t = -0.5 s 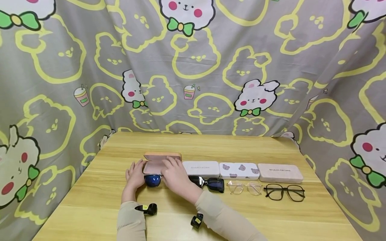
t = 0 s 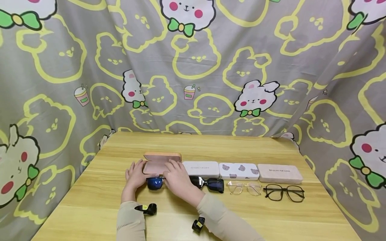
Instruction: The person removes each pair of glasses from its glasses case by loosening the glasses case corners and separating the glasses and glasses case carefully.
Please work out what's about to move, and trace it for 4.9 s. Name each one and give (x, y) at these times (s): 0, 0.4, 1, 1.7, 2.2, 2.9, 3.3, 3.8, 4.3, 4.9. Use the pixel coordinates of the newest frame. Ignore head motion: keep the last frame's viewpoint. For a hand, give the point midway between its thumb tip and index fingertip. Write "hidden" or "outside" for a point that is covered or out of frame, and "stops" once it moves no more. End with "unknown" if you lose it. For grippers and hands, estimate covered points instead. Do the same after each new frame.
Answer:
right hand: (164, 180) (165, 182) (168, 183) (168, 182) (168, 181) (167, 172) (165, 163) (164, 154) (164, 150) (167, 150)

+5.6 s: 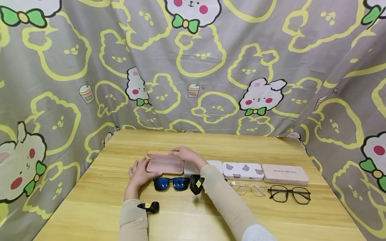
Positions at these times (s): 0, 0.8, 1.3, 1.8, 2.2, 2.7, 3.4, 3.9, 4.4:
right hand: (168, 153) (166, 158) (165, 161) (165, 165) (165, 167) (165, 170) (166, 171) (166, 170) (171, 166)

